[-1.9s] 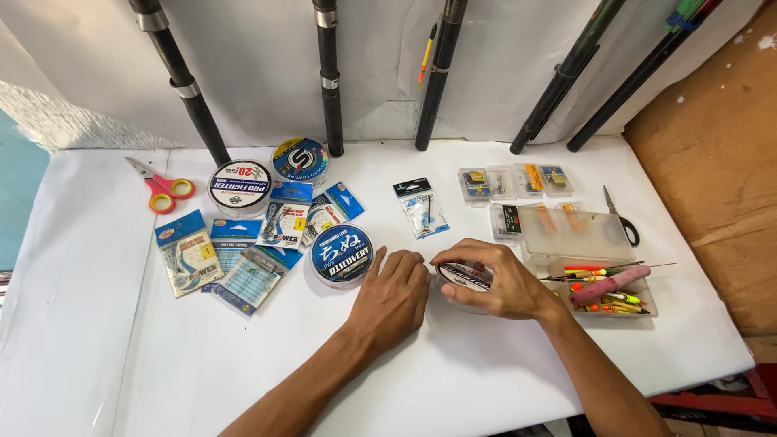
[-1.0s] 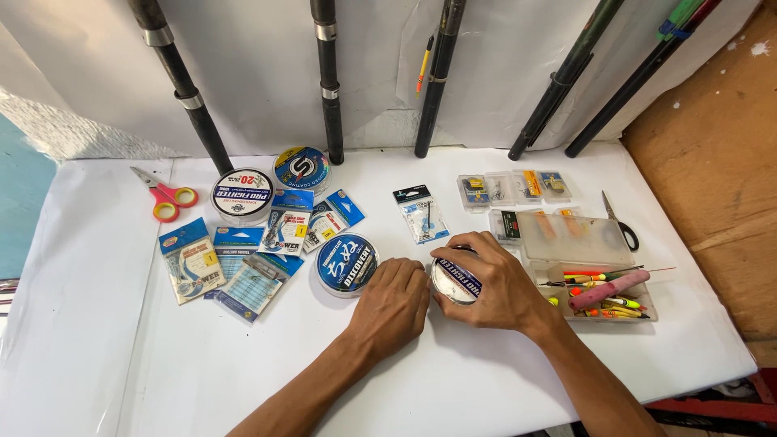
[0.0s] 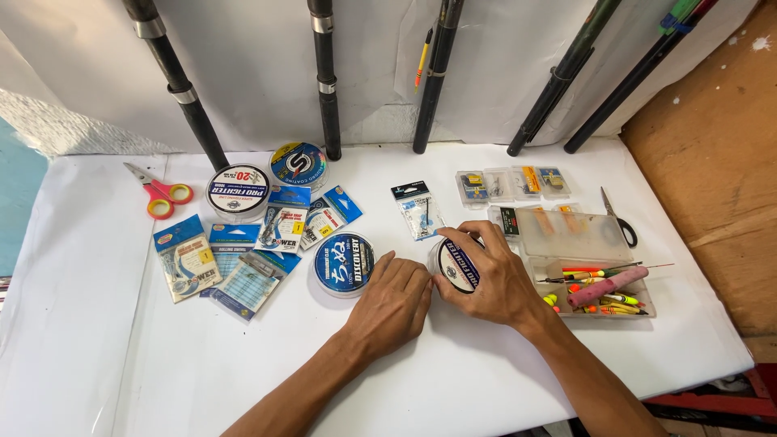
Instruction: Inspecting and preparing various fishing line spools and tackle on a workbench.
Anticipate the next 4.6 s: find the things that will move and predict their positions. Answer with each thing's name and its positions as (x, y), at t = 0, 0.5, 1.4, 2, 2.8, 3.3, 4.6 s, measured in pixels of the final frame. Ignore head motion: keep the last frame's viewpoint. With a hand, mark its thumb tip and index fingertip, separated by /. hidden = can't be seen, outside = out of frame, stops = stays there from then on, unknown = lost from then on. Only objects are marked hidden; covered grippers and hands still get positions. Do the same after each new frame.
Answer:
clear Pro Fighter line spool: (455, 266) (455, 263) (464, 251) (469, 244) (485, 236) (483, 244) (489, 268)
blue Discovery line spool: (344, 263) (347, 263) (358, 262) (365, 259) (370, 258) (371, 260) (353, 261)
left hand: (428, 285)/(424, 288) (433, 287)/(426, 289) (434, 293)/(432, 291) (435, 292)/(432, 293) (433, 297)/(442, 285) (432, 298)/(442, 289) (429, 293)/(431, 284)
right hand: (439, 281)/(440, 233) (438, 275)/(442, 227) (440, 267)/(463, 222) (466, 250)/(479, 214) (513, 221)/(489, 203) (511, 222)/(469, 209) (498, 229)/(444, 244)

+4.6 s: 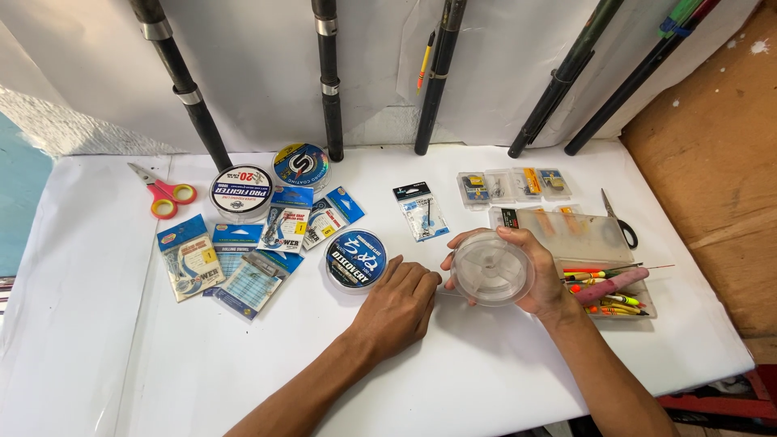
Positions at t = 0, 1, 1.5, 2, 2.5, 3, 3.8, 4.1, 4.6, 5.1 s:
clear Pro Fighter line spool: (492, 267) (471, 281) (472, 267) (471, 256) (467, 256) (469, 254) (475, 252) (475, 257) (468, 257) (467, 257)
blue Discovery line spool: (356, 260) (351, 257) (339, 261) (346, 262) (354, 265) (362, 263) (363, 264) (367, 264) (370, 266) (373, 267)
left hand: (432, 292)/(434, 284) (422, 282)/(427, 276) (416, 277)/(421, 271) (428, 289)/(431, 282) (436, 301)/(440, 290) (440, 305)/(449, 292) (443, 302)/(449, 294) (443, 305)/(454, 292) (446, 308)/(459, 295) (447, 308)/(456, 299)
right hand: (501, 228)/(446, 243) (459, 276)/(443, 267) (455, 276)/(451, 245) (457, 260)/(456, 229) (453, 263)/(452, 228) (455, 258)/(456, 223) (459, 256)/(482, 222) (466, 264)/(489, 227) (484, 242)/(478, 228) (498, 231)/(469, 223)

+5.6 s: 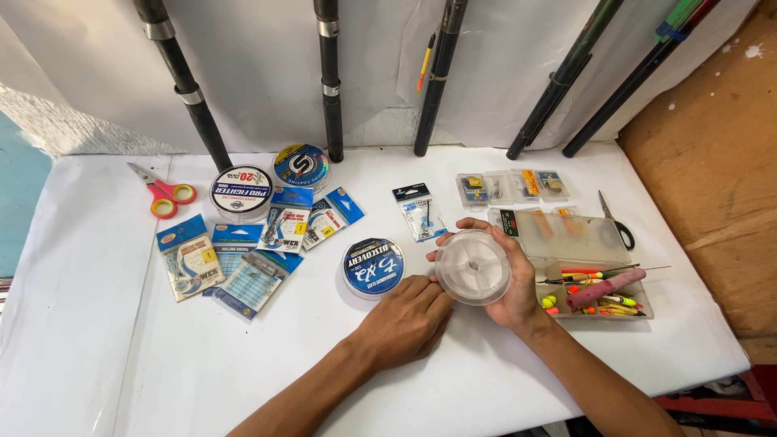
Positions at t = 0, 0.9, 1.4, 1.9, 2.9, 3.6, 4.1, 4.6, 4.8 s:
clear Pro Fighter line spool: (474, 267) (489, 279) (491, 280) (486, 287) (475, 273) (457, 275) (458, 276) (458, 253) (459, 250)
blue Discovery line spool: (373, 267) (374, 261) (366, 263) (357, 260) (344, 265) (347, 265) (349, 264) (353, 259) (358, 257)
left hand: (446, 307)/(445, 306) (439, 303)/(441, 300) (439, 305)/(446, 290) (430, 291)/(433, 283) (423, 282)/(424, 279) (428, 289)/(432, 285) (429, 290)/(430, 283) (434, 291)/(439, 281) (438, 295)/(440, 290)
right hand: (493, 229)/(458, 228) (489, 240)/(459, 253) (484, 246)/(461, 258) (470, 263)/(448, 266) (454, 279)/(448, 261) (432, 288)/(435, 251) (444, 291)/(433, 251) (440, 261)/(452, 218) (441, 259)/(464, 218)

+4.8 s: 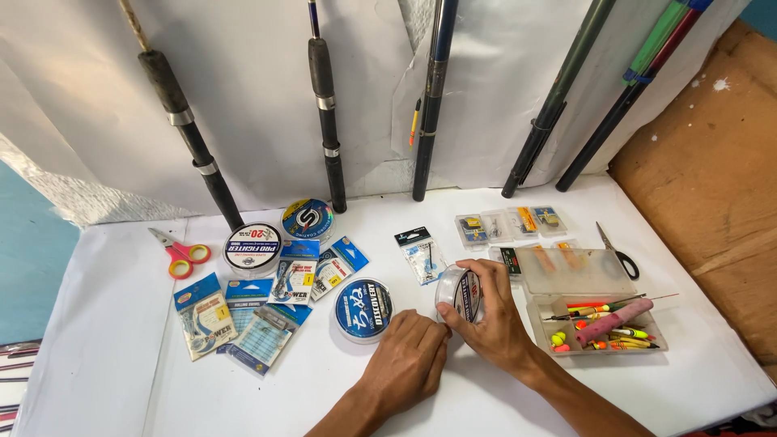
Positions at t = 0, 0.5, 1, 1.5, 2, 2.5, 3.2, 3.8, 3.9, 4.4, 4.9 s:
clear Pro Fighter line spool: (459, 296) (459, 299) (456, 298) (456, 299) (457, 300) (469, 302) (484, 309) (487, 323) (490, 326) (492, 344) (482, 342)
right hand: (442, 306)/(461, 264) (458, 296)/(465, 268) (474, 283)/(461, 262) (480, 269)/(442, 264) (478, 269)/(439, 267) (487, 266)/(445, 273) (487, 264)/(448, 284) (481, 282)/(449, 305) (481, 285)/(450, 310) (469, 320)/(452, 341) (462, 345)/(447, 346)

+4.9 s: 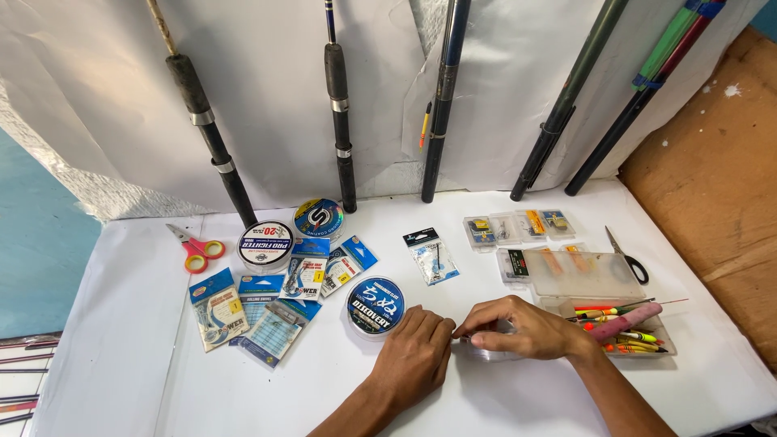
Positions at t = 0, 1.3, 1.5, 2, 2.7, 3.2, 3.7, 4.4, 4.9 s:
clear Pro Fighter line spool: (490, 339) (468, 332) (465, 328) (468, 315) (473, 301) (485, 292) (486, 291) (487, 286) (495, 281)
blue Discovery line spool: (375, 306) (372, 304) (372, 303) (378, 302) (387, 304) (392, 307) (398, 303) stops
left hand: (444, 338)/(449, 334) (442, 339)/(438, 332) (441, 338)/(436, 336) (447, 337)/(448, 305) (448, 342)/(456, 302) (455, 348)/(460, 297) (457, 353)/(468, 306) (458, 351)/(472, 307) (451, 360)/(481, 327)
right hand: (471, 341)/(456, 342) (448, 346)/(440, 311) (447, 343)/(438, 309) (449, 326)/(451, 284) (454, 311)/(471, 266) (455, 308)/(492, 258) (463, 302)/(491, 262) (475, 290)/(487, 260) (482, 284)/(502, 257)

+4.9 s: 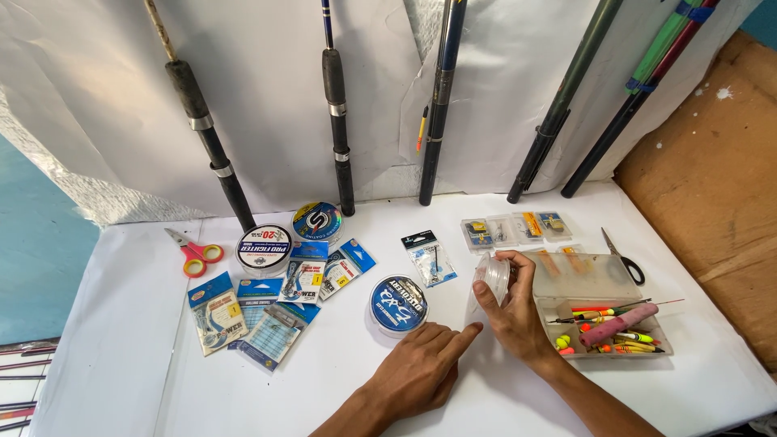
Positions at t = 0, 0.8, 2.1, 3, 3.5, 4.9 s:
clear Pro Fighter line spool: (492, 283) (484, 289) (489, 289) (495, 326) (495, 336) (477, 330)
blue Discovery line spool: (398, 305) (397, 306) (385, 308) stops
left hand: (449, 361)/(478, 328) (451, 362)/(477, 326) (456, 351)/(461, 341) (453, 348)/(453, 342) (446, 348)/(454, 335) (448, 340)/(442, 339)
right hand: (479, 286)/(498, 259) (495, 274)/(482, 256) (514, 262)/(477, 257) (492, 284)/(457, 312) (479, 312)/(455, 330) (460, 347)/(450, 310)

